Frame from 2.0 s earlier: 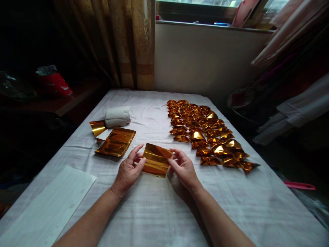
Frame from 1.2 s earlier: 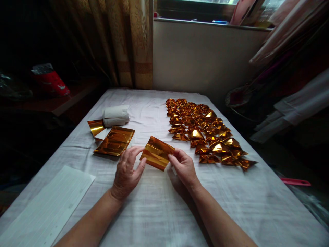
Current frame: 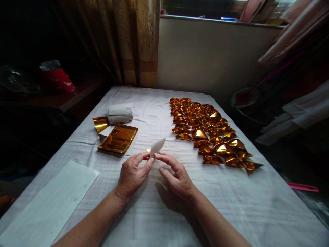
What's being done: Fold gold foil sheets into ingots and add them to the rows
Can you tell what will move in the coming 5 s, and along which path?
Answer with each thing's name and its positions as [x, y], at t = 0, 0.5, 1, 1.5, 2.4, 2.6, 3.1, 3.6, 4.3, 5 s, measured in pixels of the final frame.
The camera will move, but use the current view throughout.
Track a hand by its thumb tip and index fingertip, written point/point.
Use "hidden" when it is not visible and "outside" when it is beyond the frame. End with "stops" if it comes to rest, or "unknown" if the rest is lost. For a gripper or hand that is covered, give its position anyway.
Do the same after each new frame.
gold foil sheet with white backing: [156, 147] [161, 152] [159, 158] [160, 152] [158, 156] stops
left hand: [152, 159]/[152, 155] [148, 154]/[151, 154] [147, 154]/[148, 152] [148, 153]/[147, 153] [151, 165]/[149, 166] [151, 163]/[148, 166] [151, 163]/[153, 157] [163, 175]/[165, 167] [155, 173]/[159, 168] [151, 173]/[154, 169]
right hand: [161, 168]/[155, 156] [170, 154]/[169, 149] [171, 156]/[170, 158] [171, 155]/[169, 153] [169, 161]/[167, 164] [168, 160]/[168, 162] [168, 159]/[168, 157] [168, 158]/[169, 155] [171, 159]/[169, 154] [167, 160]/[170, 148]

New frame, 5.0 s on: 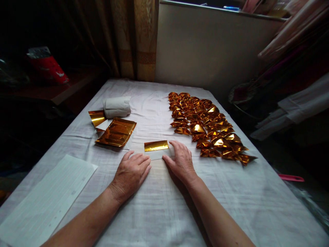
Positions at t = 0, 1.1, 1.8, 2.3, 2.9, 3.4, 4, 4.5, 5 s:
gold foil sheet with white backing: [157, 150] [157, 151] [156, 149] [158, 157] [158, 156] [157, 154] [156, 154] [154, 153] [153, 152]
left hand: [150, 166]/[153, 162] [147, 162]/[147, 163] [146, 160]/[142, 143] [147, 159]/[148, 155] [152, 168]/[158, 156] [155, 171]/[155, 155] [152, 168]/[154, 156] [149, 162]/[150, 162] [145, 155]/[148, 145]
right hand: [165, 154]/[168, 142] [169, 157]/[168, 147] [171, 155]/[169, 152] [172, 151]/[172, 152] [169, 147]/[168, 146] [173, 153]/[167, 144] [167, 163]/[164, 161] [164, 160]/[160, 159] [163, 155]/[161, 149]

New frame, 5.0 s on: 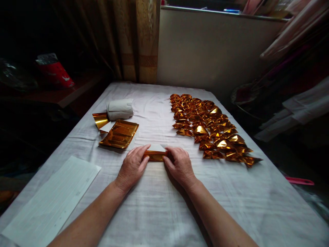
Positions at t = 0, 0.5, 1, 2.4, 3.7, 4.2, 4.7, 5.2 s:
left hand: [148, 156]/[151, 147] [149, 160]/[154, 157] [150, 165]/[154, 157] [147, 174]/[149, 161] [156, 165]/[157, 160] [156, 159]/[155, 159] [152, 155]/[152, 156] [152, 155]/[150, 156]
right hand: [166, 157]/[164, 150] [165, 156]/[164, 152] [154, 173]/[152, 155] [162, 173]/[163, 154] [162, 159]/[158, 157] [159, 159]/[157, 159] [159, 156]/[159, 158] [158, 155]/[155, 155]

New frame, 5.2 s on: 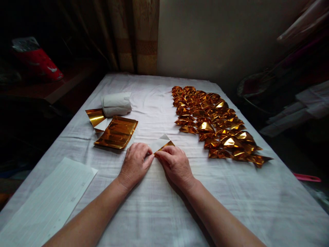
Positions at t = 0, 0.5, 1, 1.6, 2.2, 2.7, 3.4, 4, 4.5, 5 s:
left hand: [152, 155]/[151, 156] [153, 154]/[151, 156] [152, 155]/[151, 155] [148, 154]/[152, 154] [159, 163]/[163, 154] [158, 163]/[162, 156] [155, 164]/[155, 155] [154, 162]/[155, 157] [155, 164]/[157, 158] [157, 170]/[162, 159]
right hand: [159, 155]/[156, 155] [159, 160]/[155, 155] [159, 164]/[155, 157] [165, 166]/[160, 160] [167, 161]/[160, 157] [176, 156]/[168, 150] [175, 158]/[166, 152] [168, 158]/[164, 156] [166, 154]/[165, 154] [164, 152]/[165, 153]

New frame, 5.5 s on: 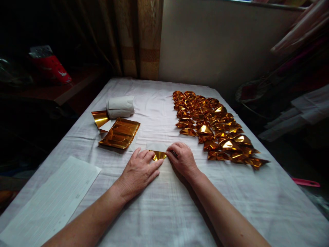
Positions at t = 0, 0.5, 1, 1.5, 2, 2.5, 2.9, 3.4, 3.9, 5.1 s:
left hand: [159, 170]/[163, 161] [159, 170]/[163, 161] [151, 160]/[154, 153] [151, 159]/[153, 154] [151, 158]/[150, 158] [152, 153]/[149, 156] [151, 152]/[150, 151] [151, 154]/[154, 150] [149, 155]/[153, 151] [150, 159]/[149, 155]
right hand: [166, 152]/[167, 153] [172, 151]/[167, 151] [162, 163]/[161, 156] [161, 161]/[162, 156] [163, 159]/[163, 157] [166, 151]/[167, 155] [165, 150]/[167, 153] [162, 155]/[159, 147] [161, 164]/[162, 148] [163, 160]/[162, 148]

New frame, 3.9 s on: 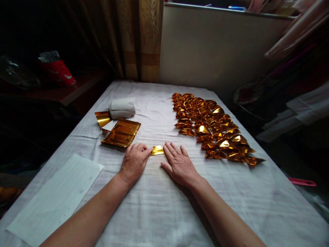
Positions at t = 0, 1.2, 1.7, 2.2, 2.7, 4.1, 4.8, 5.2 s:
gold foil sheet with white backing: [158, 150] [157, 150] [161, 145] [162, 146] [161, 151] [164, 146] stops
left hand: [150, 154]/[154, 150] [150, 157]/[150, 153] [154, 147]/[154, 145] [156, 148]/[155, 144] [154, 147]/[158, 146] [161, 150]/[163, 151] [160, 151]/[160, 151] [161, 153]/[159, 152]
right hand: [161, 162]/[162, 147] [162, 159]/[162, 147] [166, 151]/[164, 144] [167, 150]/[166, 145] [168, 151]/[166, 151] [179, 153]/[169, 146] [170, 152]/[166, 151] [167, 153]/[165, 153]

